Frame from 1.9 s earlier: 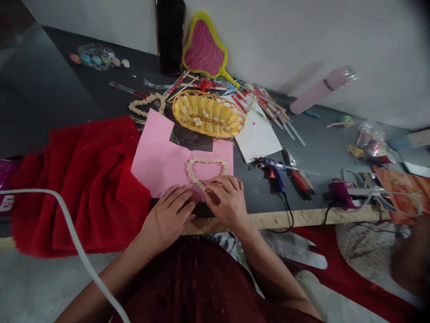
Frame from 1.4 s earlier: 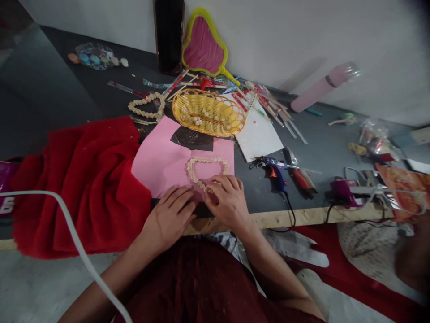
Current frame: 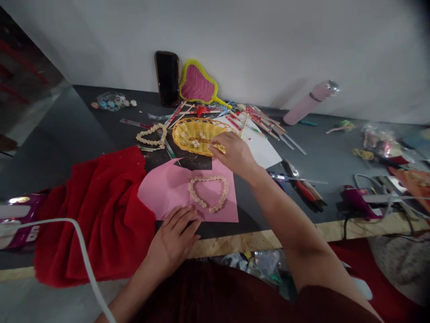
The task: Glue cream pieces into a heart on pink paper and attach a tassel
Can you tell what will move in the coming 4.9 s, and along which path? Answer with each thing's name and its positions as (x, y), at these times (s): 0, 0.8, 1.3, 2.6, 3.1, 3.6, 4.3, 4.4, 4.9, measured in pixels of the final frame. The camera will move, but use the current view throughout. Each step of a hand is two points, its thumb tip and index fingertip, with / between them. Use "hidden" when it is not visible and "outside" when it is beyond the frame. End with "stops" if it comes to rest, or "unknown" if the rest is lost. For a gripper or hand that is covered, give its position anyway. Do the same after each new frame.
small cream piece: hidden (197, 156) (208, 209) hidden hidden hidden hidden hidden hidden
left hand: (196, 233)/(202, 224) (196, 232)/(202, 220) (196, 233)/(200, 223) (205, 223)/(208, 212) (207, 230)/(210, 214) (208, 230)/(211, 213) (207, 230)/(212, 213) (209, 233)/(213, 216) (214, 237)/(216, 220)
right hand: (213, 149)/(210, 147) (200, 161)/(199, 158) (210, 210)/(208, 206) (219, 214)/(219, 202) (222, 226)/(218, 217) (221, 226)/(216, 216) (224, 225)/(219, 216) (226, 225)/(220, 216) (227, 227)/(221, 221)

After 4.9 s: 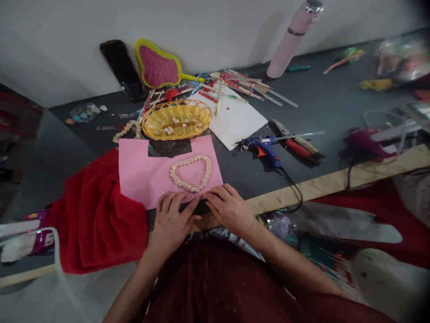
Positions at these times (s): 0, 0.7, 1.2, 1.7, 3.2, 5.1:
left hand: (197, 214)/(198, 198) (202, 222)/(194, 202) (200, 221)/(193, 203) (199, 220)/(193, 202) (105, 217)/(112, 210) unknown
right hand: (207, 202)/(203, 198) (195, 196)/(192, 188) (194, 193)/(192, 190) (197, 194)/(193, 186) (253, 186)/(247, 185) outside

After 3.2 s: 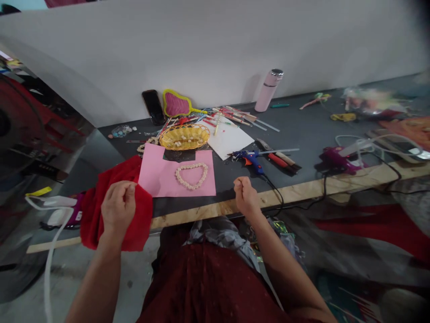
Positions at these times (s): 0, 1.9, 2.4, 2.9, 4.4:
right hand: (237, 182)/(234, 184) (197, 66)/(182, 70) unknown

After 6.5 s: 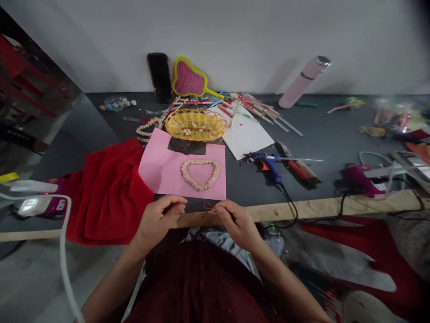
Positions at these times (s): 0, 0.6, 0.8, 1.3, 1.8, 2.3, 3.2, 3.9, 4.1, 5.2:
red tassel: (209, 207) (197, 207) (196, 209) (198, 212) (200, 206) hidden hidden (203, 212) (204, 212) hidden
left hand: (182, 205)/(186, 202) (191, 205)/(195, 202) (184, 202)/(188, 200) (178, 195)/(181, 203) (196, 209)/(198, 198) (198, 213)/(197, 198) (199, 212)/(204, 213) (198, 211)/(202, 214) (199, 214)/(203, 215) (199, 209)/(203, 213)
right hand: (217, 207)/(212, 212) (200, 209)/(194, 214) (200, 213)/(194, 218) (205, 215)/(204, 223) (202, 209)/(197, 213) (205, 210)/(201, 216) (205, 207)/(209, 219) (209, 210)/(205, 213) (210, 211)/(204, 214) (209, 208)/(206, 212)

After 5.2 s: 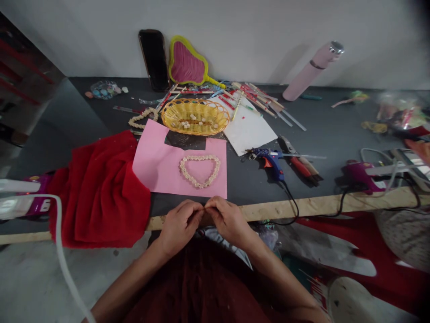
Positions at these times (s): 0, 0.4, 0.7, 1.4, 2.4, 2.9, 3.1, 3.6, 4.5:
yellow wicker basket: (196, 117) (196, 117) (196, 117) (196, 117) (196, 117) (196, 117) (192, 114) (191, 107) (191, 107)
left hand: (200, 210)/(203, 213) (199, 213)/(203, 215) (200, 211)/(202, 216) (172, 199)/(177, 202) (178, 194)/(181, 194) (177, 193)/(180, 193) (174, 193)/(176, 194) (185, 193)/(187, 193) (200, 204)/(203, 204)
right hand: (211, 208)/(207, 213) (212, 210)/(204, 213) (211, 212)/(202, 214) (227, 180)/(222, 169) (225, 177)/(224, 165) (222, 144)/(218, 132) (215, 125)/(215, 130) (203, 150)/(206, 163) (211, 198)/(206, 201)

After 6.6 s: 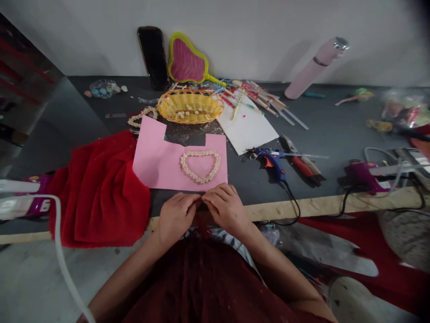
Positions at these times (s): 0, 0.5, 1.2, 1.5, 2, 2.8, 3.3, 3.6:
red tassel: (203, 228) (206, 226) (210, 221) stops
left hand: (197, 201)/(201, 199) (190, 198)/(195, 194) (193, 179)/(199, 174) (194, 179)/(199, 177) (195, 177)/(199, 176) (203, 183)/(204, 178) stops
right hand: (205, 200)/(203, 200) (208, 193)/(205, 192) (213, 189)/(209, 189) (215, 187)/(208, 185) (211, 195)/(208, 193) stops

